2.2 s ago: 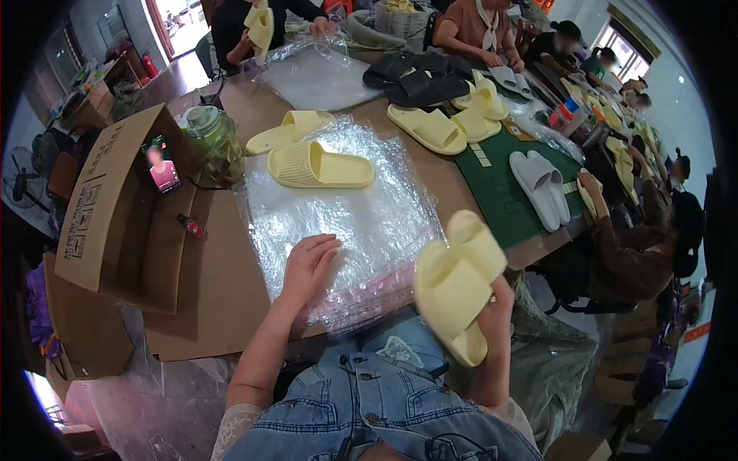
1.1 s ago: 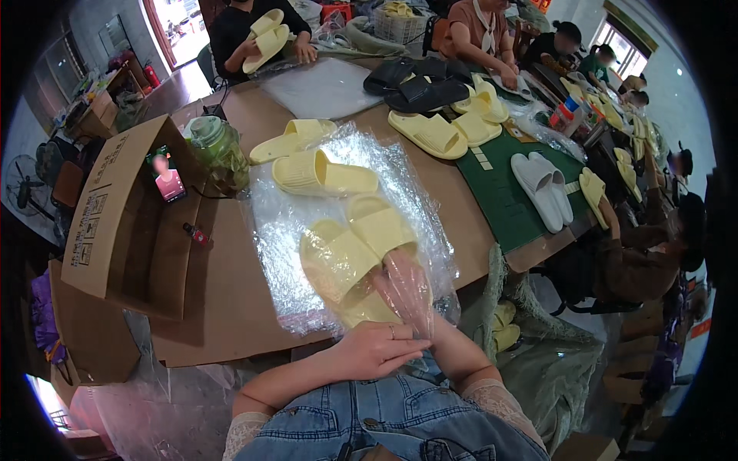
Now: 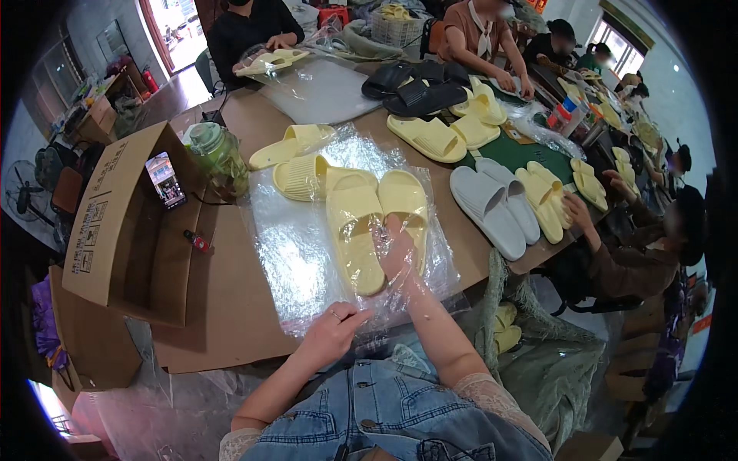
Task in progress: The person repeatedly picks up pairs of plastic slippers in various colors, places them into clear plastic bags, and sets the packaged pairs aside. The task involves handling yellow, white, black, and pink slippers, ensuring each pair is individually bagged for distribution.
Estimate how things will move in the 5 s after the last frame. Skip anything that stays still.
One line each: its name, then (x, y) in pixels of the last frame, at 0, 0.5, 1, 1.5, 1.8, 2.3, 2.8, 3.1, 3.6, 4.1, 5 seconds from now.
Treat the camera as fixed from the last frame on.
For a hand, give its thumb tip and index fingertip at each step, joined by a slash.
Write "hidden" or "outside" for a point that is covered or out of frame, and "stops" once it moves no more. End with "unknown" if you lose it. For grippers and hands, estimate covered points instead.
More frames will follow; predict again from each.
pair of yellow slippers: (377, 228) (378, 233) (380, 230) (388, 238) (388, 238) (389, 236) (385, 235) (385, 231) (426, 269) (563, 311) (510, 313)
clear plastic bag: (381, 248) (385, 252) (387, 248) (393, 254) (393, 254) (394, 251) (392, 248) (391, 246) (433, 276) (567, 315) (509, 318)
left hand: (355, 327)/(371, 312) (341, 282)/(334, 250) (335, 260)/(321, 229) (337, 268)/(352, 250) (334, 267)/(349, 249) (339, 262)/(339, 238) (337, 263)/(336, 236) (336, 265)/(334, 236) (332, 265)/(333, 238) stops
right hand: (375, 232)/(387, 224) (410, 361)/(398, 350) (396, 249)/(407, 232) (453, 236)/(461, 223) (466, 238)/(474, 227) (389, 235)/(407, 238) (382, 234)/(403, 232) (388, 227)/(398, 233) (446, 274)/(446, 271) (559, 317)/(555, 316) (528, 247)/(531, 239)

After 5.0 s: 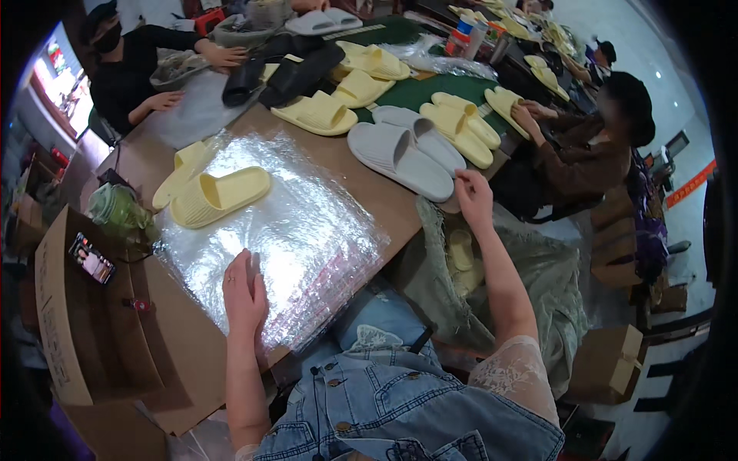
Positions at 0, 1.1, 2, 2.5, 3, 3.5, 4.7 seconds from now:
pair of white slippers: (406, 152) (410, 228) (392, 254) (354, 292) (343, 283) (332, 279) (274, 232)
clear plastic bag: (274, 236) (274, 236) (274, 236) (276, 244) (273, 247) (290, 250) (311, 250)
left hand: (258, 277)/(247, 253) (278, 276)/(275, 266) (285, 238)/(264, 224) (296, 262)/(295, 253) (263, 290)/(266, 273) (327, 298)/(329, 285) (268, 277)/(247, 250)
right hand: (458, 182)/(459, 172) (428, 220)/(431, 216) (410, 247)/(410, 233) (381, 295)/(376, 284) (371, 275)/(365, 258) (352, 287)/(356, 278) (351, 307)/(340, 293)

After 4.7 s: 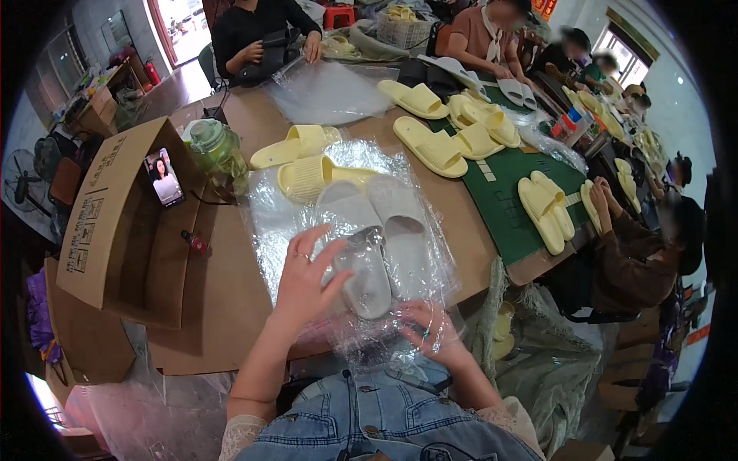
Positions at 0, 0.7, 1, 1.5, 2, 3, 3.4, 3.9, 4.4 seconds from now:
pair of white slippers: (374, 240) (369, 237) (366, 237) (475, 284) (503, 372) hidden hidden hidden hidden
clear plastic bag: (381, 267) (379, 256) (376, 257) (473, 296) (503, 374) hidden hidden hidden hidden
pair of yellow slippers: (545, 211) (545, 211) (545, 211) (545, 211) (545, 211) (549, 211) (507, 221) (462, 217) (463, 216)
left hand: (350, 277)/(343, 246) (337, 261)/(315, 229) (337, 263)/(317, 229) (322, 254)/(313, 234) (325, 256)/(315, 233) (329, 260)/(319, 236) stops
right hand: (405, 332)/(402, 316) (375, 241)/(397, 233) (372, 238)/(386, 236) (485, 283)/(489, 283) (516, 363)/(520, 360) (531, 224)/(542, 216) (476, 238)/(485, 234) (450, 251)/(456, 240) (468, 218)/(468, 211)

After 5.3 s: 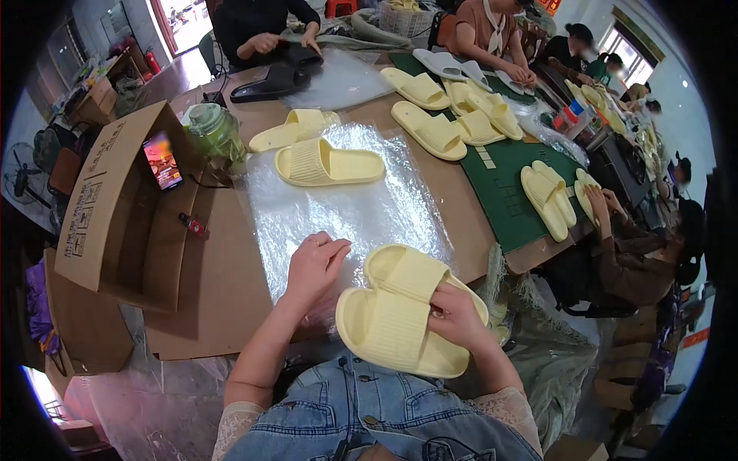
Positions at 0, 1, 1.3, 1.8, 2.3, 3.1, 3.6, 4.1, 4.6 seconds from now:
pair of yellow slippers: (408, 311) (374, 258) (371, 263) (391, 243) (371, 228) (373, 230) (409, 253) (548, 331) (492, 337)
clear plastic bag: (349, 236) (360, 238) (374, 261) (393, 253) (382, 248) (377, 250) (409, 269) (554, 341) (490, 342)
left hand: (345, 251)/(347, 243) (404, 300)/(416, 274) (426, 340)/(445, 323) (426, 343)/(447, 325) (395, 313)/(398, 273) (344, 259)/(345, 227) (330, 242)/(320, 221) (329, 247)/(322, 227) (326, 247)/(320, 225)
right hand: (424, 311)/(423, 296) (385, 268)/(388, 255) (382, 276)/(388, 265) (393, 240)/(400, 237) (391, 268)/(396, 244) (375, 229)/(393, 226) (413, 253)/(424, 258) (551, 331)/(556, 338) (507, 332)/(512, 336)

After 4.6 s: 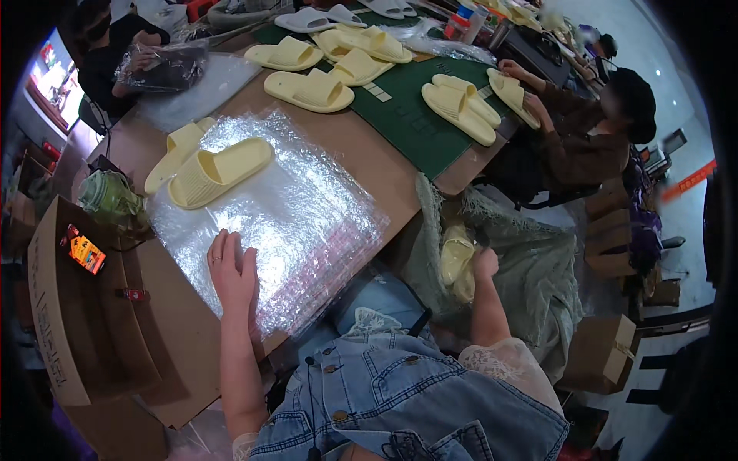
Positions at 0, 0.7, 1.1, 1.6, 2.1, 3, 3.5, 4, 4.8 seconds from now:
pair of yellow slippers: (461, 108) (457, 105) (413, 133) (390, 144) (391, 145) (394, 213) (368, 250) (373, 260) (373, 266)
left hand: (249, 254)/(235, 236) (253, 252)/(238, 237) (253, 253)/(238, 238) (254, 253)/(239, 237) (255, 250)/(240, 236) (273, 273)/(263, 262) (288, 285)/(273, 264) (260, 269)/(264, 262) (288, 257)/(290, 255)
right hand: (476, 250)/(482, 251) (446, 124)/(458, 116) (394, 162)/(404, 158) (396, 174)/(401, 162) (394, 143)/(404, 132) (412, 196)/(409, 186) (387, 231)/(380, 217) (388, 245)/(382, 229) (395, 258)/(389, 243)

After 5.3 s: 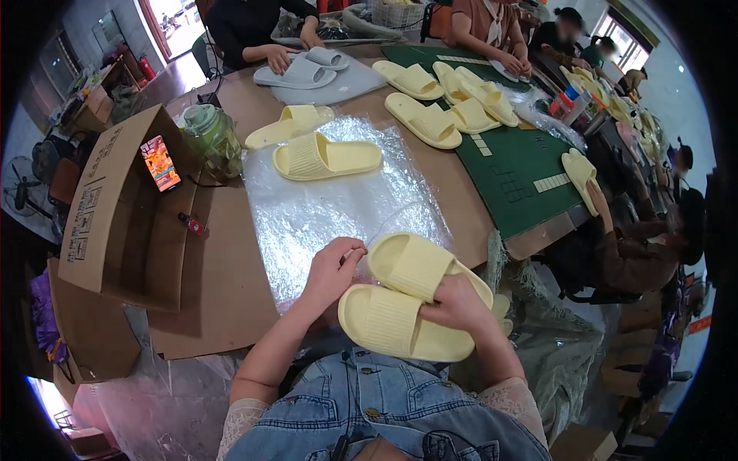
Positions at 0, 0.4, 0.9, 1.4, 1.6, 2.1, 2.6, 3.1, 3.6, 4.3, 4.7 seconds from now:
pair of yellow slippers: (413, 297) (418, 286) (374, 283) (364, 215) (367, 211) (368, 212) (370, 215) (369, 217) (369, 217) (366, 216) (378, 218)
clear plastic bag: (348, 230) (349, 229) (359, 246) (376, 245) (376, 230) (380, 242) (378, 243) (377, 241) (376, 243) (375, 234) (384, 230)
left hand: (359, 251)/(361, 249) (350, 243)/(351, 238) (414, 290)/(415, 281) (426, 359)/(432, 353) (411, 331)/(413, 323) (372, 304)/(375, 257) (349, 303)/(350, 290) (384, 304)/(364, 266) (348, 331)/(361, 324) (326, 241)/(310, 210) (323, 241)/(303, 209)
right hand: (420, 307)/(425, 295) (413, 288)/(431, 286) (384, 286)/(390, 279) (360, 209)/(376, 221) (367, 208)/(378, 203) (445, 351)/(435, 343) (390, 213)/(385, 187) (377, 205)/(375, 178) (376, 203)/(376, 177) (363, 219)/(386, 214) (381, 215)/(394, 218)

